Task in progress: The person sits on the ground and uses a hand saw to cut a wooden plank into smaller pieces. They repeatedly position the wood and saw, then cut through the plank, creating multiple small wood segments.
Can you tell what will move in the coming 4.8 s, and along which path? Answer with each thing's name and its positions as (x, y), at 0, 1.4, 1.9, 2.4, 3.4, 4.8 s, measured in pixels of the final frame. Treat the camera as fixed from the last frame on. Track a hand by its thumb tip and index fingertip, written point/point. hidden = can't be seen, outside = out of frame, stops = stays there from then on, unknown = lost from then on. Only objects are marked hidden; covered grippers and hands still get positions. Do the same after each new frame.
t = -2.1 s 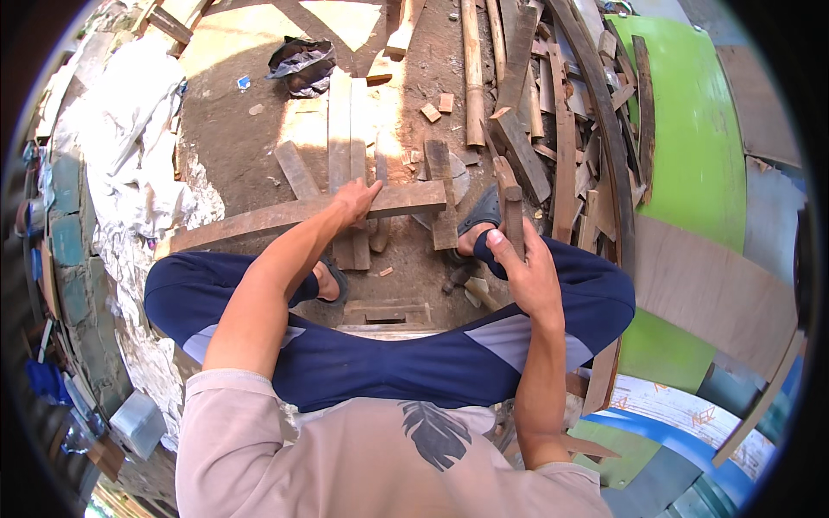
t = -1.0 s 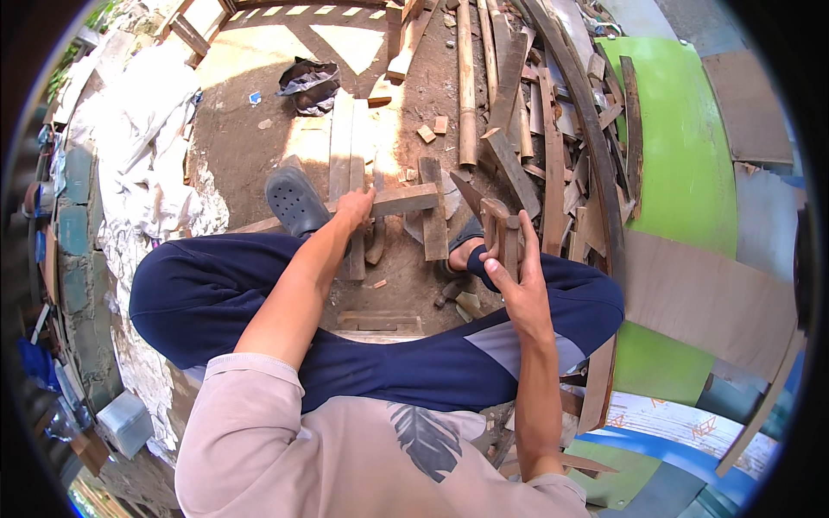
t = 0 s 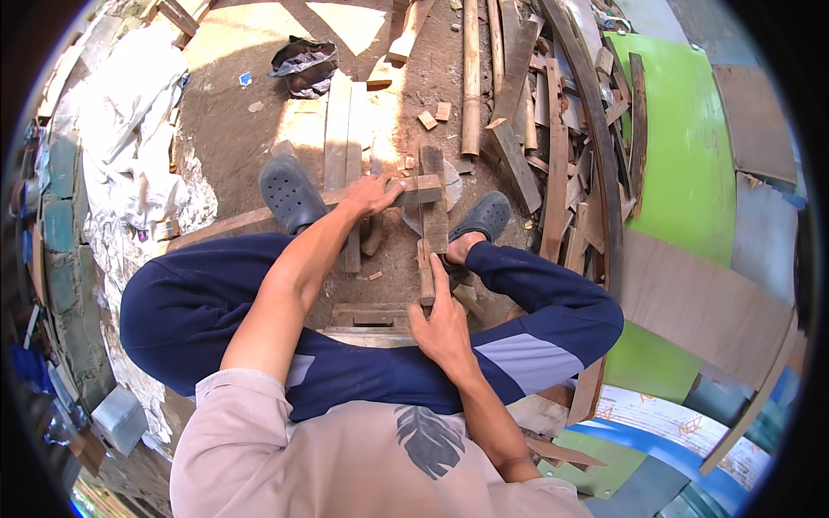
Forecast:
hand saw with wooden handle: (424, 243) (423, 245) (420, 247) (426, 247) (432, 259) (426, 239)
right hand: (415, 310)/(437, 260) (409, 293)/(431, 254) (406, 301)/(430, 259) (415, 302)/(438, 263) (425, 310)/(447, 273) (418, 286)/(436, 254)

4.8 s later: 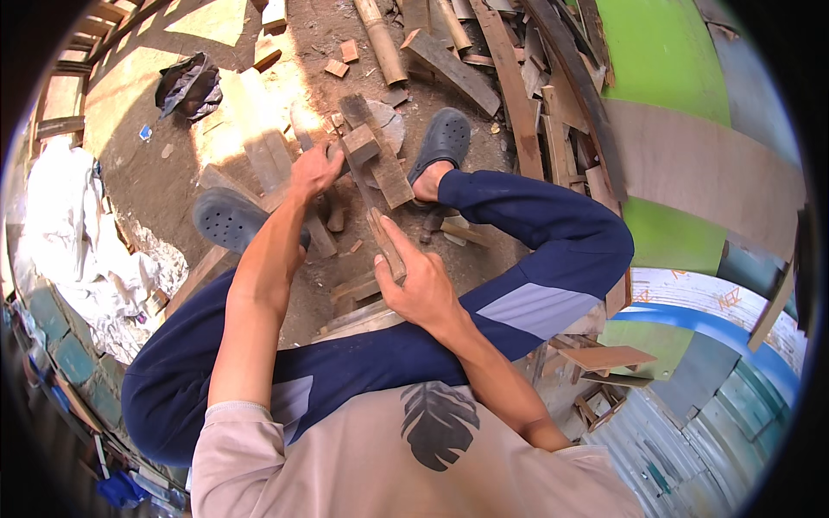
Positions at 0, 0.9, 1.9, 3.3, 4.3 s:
hand saw with wooden handle: (370, 210) (371, 217) (355, 186) (380, 213) (362, 209)
right hand: (382, 265)/(389, 219) (378, 267)/(387, 221) (365, 242)/(374, 192) (403, 274)/(406, 223) (367, 271)/(376, 214)

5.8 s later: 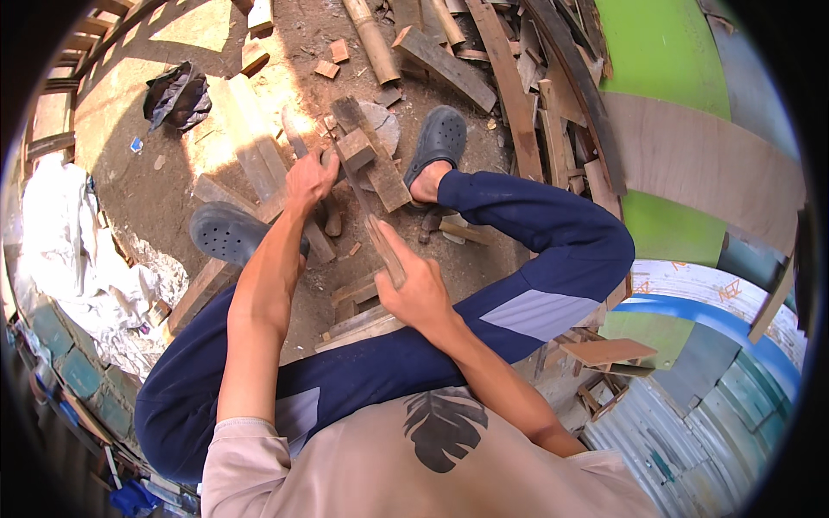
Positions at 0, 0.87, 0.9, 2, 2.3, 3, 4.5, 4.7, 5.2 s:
hand saw with wooden handle: (368, 215) (360, 208) (362, 211) (354, 186) (358, 197) (353, 189) (345, 173) (370, 229) (350, 172)
right hand: (376, 264)/(380, 210) (372, 268)/(377, 209) (375, 273)/(379, 214) (366, 247)/(372, 192) (367, 258)/(373, 201) (364, 251)/(373, 194) (363, 243)/(365, 188) (377, 282)/(380, 226) (362, 232)/(366, 176)

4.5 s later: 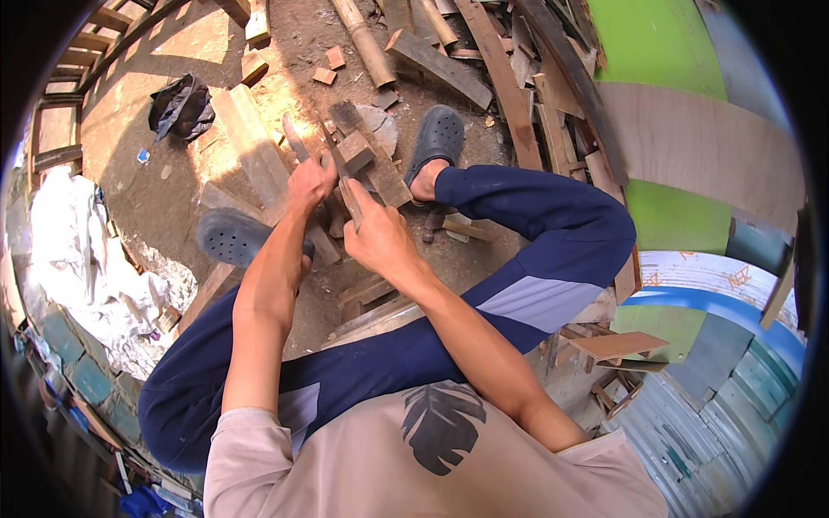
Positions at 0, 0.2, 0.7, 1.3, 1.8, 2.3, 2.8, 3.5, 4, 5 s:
hand saw with wooden handle: (342, 174) (368, 227) (346, 172) (376, 234) (359, 198) (340, 163) (343, 176) (348, 181) (342, 169) (383, 238)
right hand: (362, 241)/(362, 187) (376, 278)/(378, 223) (361, 231)/(362, 175) (387, 287)/(387, 227) (370, 250)/(373, 200) (359, 232)/(360, 183) (363, 246)/(364, 193) (366, 248)/(369, 193) (358, 233)/(360, 185) (398, 283)/(389, 225)

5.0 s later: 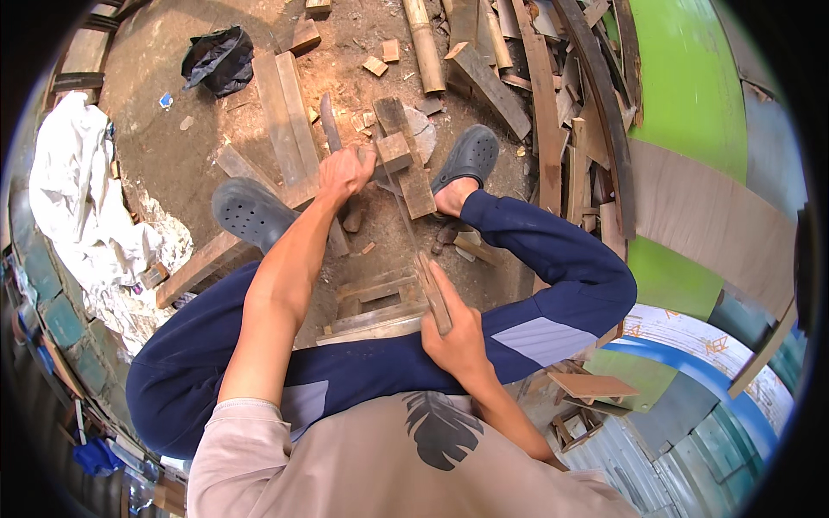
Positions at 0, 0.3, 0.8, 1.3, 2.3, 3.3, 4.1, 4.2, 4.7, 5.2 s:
hand saw with wooden handle: (416, 246) (394, 205) (418, 256) (473, 257) (422, 238) (406, 229) (395, 202) (382, 156) (391, 190) (409, 235)
left hand: (371, 149)/(354, 156) (371, 150)/(354, 156) (374, 146)/(359, 148) (403, 160)/(377, 129) (385, 154)/(368, 132) (374, 174)/(353, 141) (372, 170)/(349, 146) stops
right hand: (420, 292)/(426, 235) (398, 265)/(407, 213) (430, 322)/(441, 263) (485, 327)/(498, 285) (434, 297)/(443, 251) (410, 292)/(422, 234) (393, 265)/(409, 210) (385, 230)/(399, 178) (391, 245)/(404, 190) (408, 284)/(421, 228)

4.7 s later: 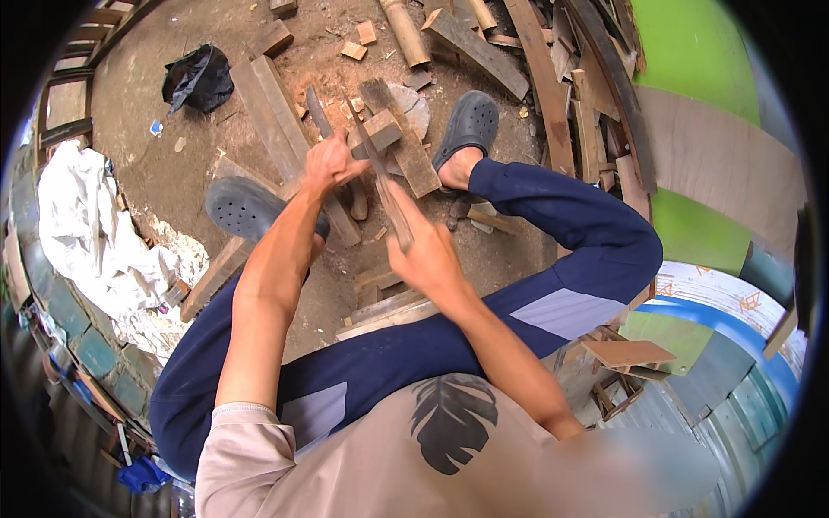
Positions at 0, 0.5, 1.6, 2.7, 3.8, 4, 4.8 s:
hand saw with wooden handle: (380, 175) (404, 220) (367, 132) (370, 137) (393, 190) (400, 217) (396, 203)
right hand: (390, 232)/(393, 173) (412, 270)/(414, 210) (384, 196)/(387, 147) (394, 193)/(390, 145) (410, 253)/(408, 195) (416, 271)/(412, 211) (418, 262)/(411, 206)

